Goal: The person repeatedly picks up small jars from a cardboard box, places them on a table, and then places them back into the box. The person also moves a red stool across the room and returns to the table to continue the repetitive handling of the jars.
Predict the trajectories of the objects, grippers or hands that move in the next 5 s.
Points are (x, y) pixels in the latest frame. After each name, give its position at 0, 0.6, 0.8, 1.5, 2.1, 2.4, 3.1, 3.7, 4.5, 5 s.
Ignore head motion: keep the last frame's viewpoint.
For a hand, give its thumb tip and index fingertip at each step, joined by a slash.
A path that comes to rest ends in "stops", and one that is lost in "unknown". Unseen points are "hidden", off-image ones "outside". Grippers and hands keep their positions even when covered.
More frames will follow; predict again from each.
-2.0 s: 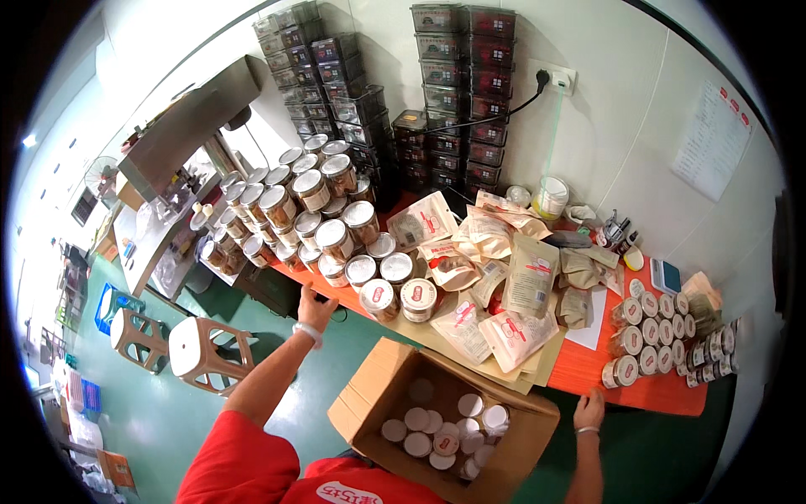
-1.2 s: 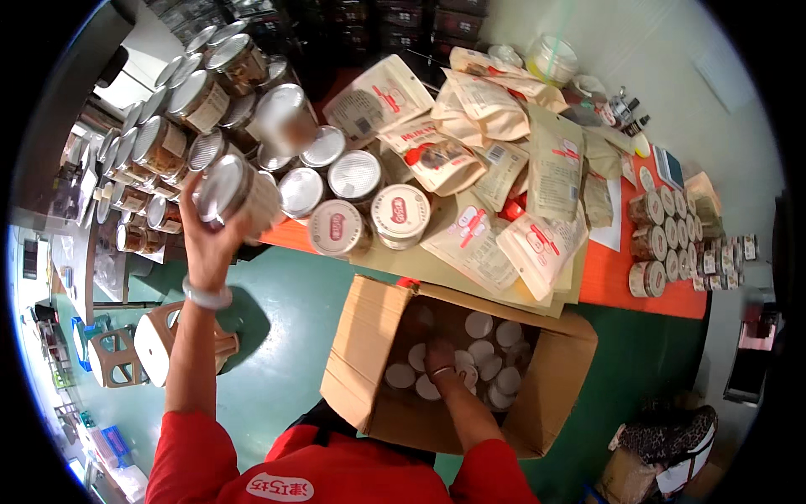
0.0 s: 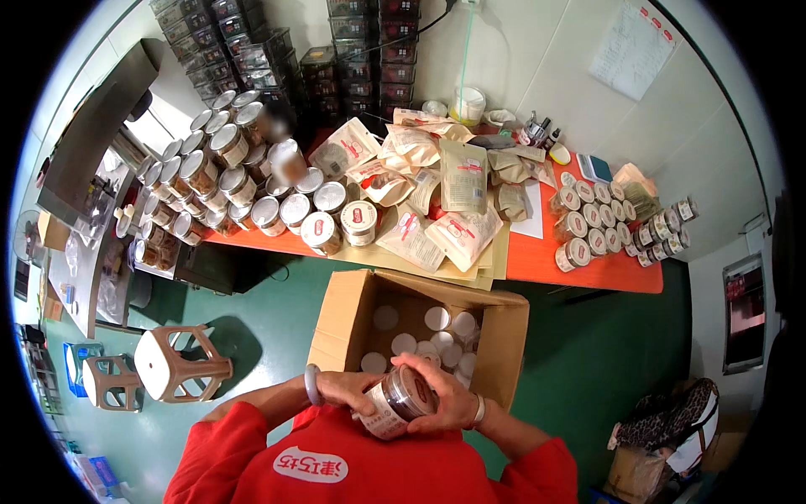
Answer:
clear labelled snack jar: (394, 403) (403, 400) (406, 386) (417, 387) (454, 335) (483, 315) (527, 306) (598, 281) (589, 268) (589, 268)
round plastic lid with red logo: (413, 389) (424, 400) (427, 384) (452, 392) (488, 339) (515, 317) (558, 307) (603, 275) (595, 264) (595, 264)
left hand: (372, 414)/(408, 397) (397, 425)/(414, 397) (400, 415)/(408, 361) (412, 342)/(436, 370) (455, 364)/(437, 303) (480, 328)/(465, 288) (525, 318)/(507, 279) (463, 348)/(452, 315) (276, 238)/(247, 226) (281, 239)/(252, 214)
right hand: (407, 430)/(398, 366) (409, 416)/(408, 367) (414, 382)/(419, 353) (422, 413)/(428, 369) (490, 329)/(479, 306) (500, 322)/(501, 294) (532, 315)/(541, 285) (584, 282)/(607, 266) (562, 311)/(573, 302) (425, 347)/(432, 331)

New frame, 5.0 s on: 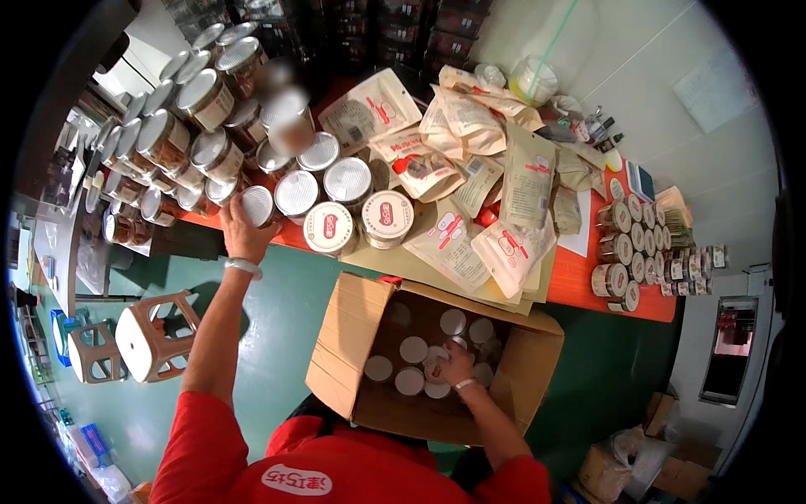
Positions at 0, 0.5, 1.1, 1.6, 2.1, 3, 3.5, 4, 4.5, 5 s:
clear labelled snack jar: (257, 208) (250, 228) (425, 434) (461, 487) outside outside (454, 499) (577, 398) (627, 385) (637, 352)
round plastic lid with red logo: hidden hidden (451, 434) outside outside outside outside (605, 399) (648, 385) (651, 351)
left hand: (274, 225)/(236, 193) (273, 240)/(235, 217) (422, 444)/(436, 393) (447, 453)/(466, 437) (427, 431)/(457, 447) (396, 470)/(391, 428) (450, 474)/(421, 429) (557, 405)/(545, 364) (595, 385)/(586, 352) (568, 400)/(576, 356)
right hand: (438, 357)/(447, 339) (414, 355)/(419, 336) (448, 442)/(463, 421) (475, 491)/(453, 453) (458, 503)/(456, 477) (444, 498)/(429, 424) (484, 450)/(466, 412) (567, 378)/(558, 354) (611, 376)/(611, 348) (621, 344)/(635, 330)

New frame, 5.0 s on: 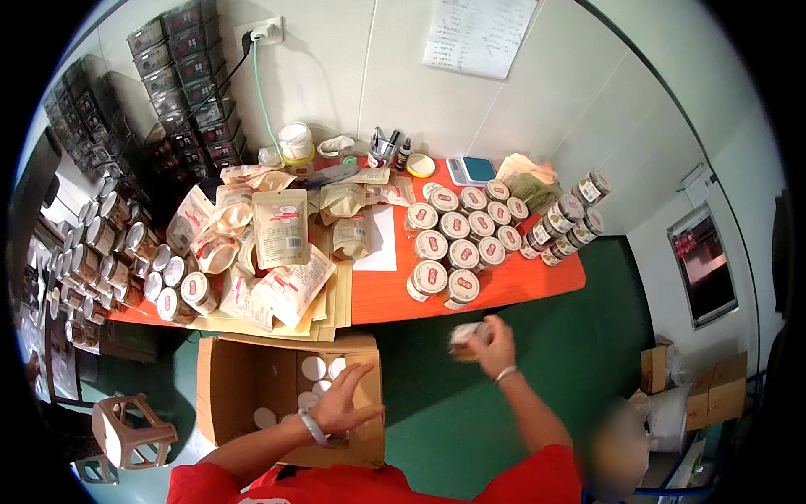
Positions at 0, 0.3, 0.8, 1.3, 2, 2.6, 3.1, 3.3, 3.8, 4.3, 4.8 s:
clear labelled snack jar: (470, 341) (485, 289) stops
clear labelled snack jar: (86, 263) (86, 263) (86, 263) (87, 262) (103, 330) (240, 432) (262, 463) (242, 454) (236, 457) (223, 447) (240, 424)
round plastic lid with red logo: (484, 335) (488, 285) stops
round plastic lid with red logo: hidden hidden hidden hidden hidden (251, 384) (257, 443) (241, 434) (224, 453) (222, 449) (257, 419)
left hand: (379, 411)/(368, 365) (325, 413)/(310, 384) (145, 331)/(123, 322) (94, 254)/(78, 264) (104, 339)/(100, 324) (244, 444)/(256, 409) (255, 454)/(295, 443) (228, 435)/(273, 437) (230, 422)/(267, 431) (215, 406)/(255, 430) (249, 446)/(233, 393)
right hand: (470, 340)/(487, 319) (479, 273)/(489, 279) (502, 313)/(501, 313) (337, 405)/(341, 391) (328, 366)/(343, 355) (276, 381)/(265, 367) (283, 464)/(259, 422) (263, 461)/(243, 400) (247, 475)/(225, 420) (245, 471)/(226, 408) (261, 413)/(257, 382)

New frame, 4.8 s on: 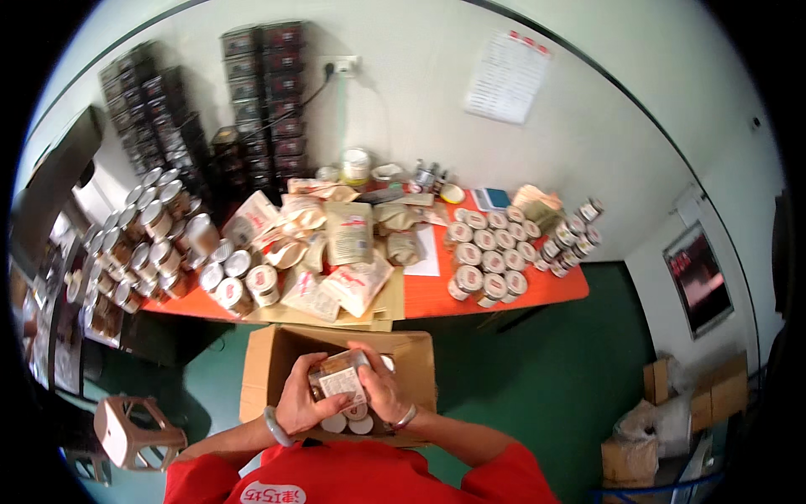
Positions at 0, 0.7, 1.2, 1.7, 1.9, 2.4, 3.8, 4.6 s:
clear labelled snack jar: (341, 379) (526, 331) (524, 285) (533, 277) stops
clear labelled snack jar: (213, 278) (213, 278) (213, 278) (213, 278) (213, 273) (202, 279) (370, 436) (356, 457)
round plastic lid with red logo: (363, 370) (539, 327) (525, 283) (535, 274) stops
left hand: (346, 401)/(325, 358) (407, 380)/(397, 353) (317, 380)/(298, 363) (221, 283)/(190, 277) (222, 279)/(197, 273) (215, 291)/(187, 276) (374, 461)/(346, 398) (328, 428)/(366, 435)
right hand: (361, 368)/(354, 345) (532, 323)/(541, 317) (531, 278)/(536, 282) (454, 360)/(453, 361) (387, 390)/(388, 388) (361, 419)/(358, 405) (385, 460)/(349, 425) (381, 474)/(348, 428)

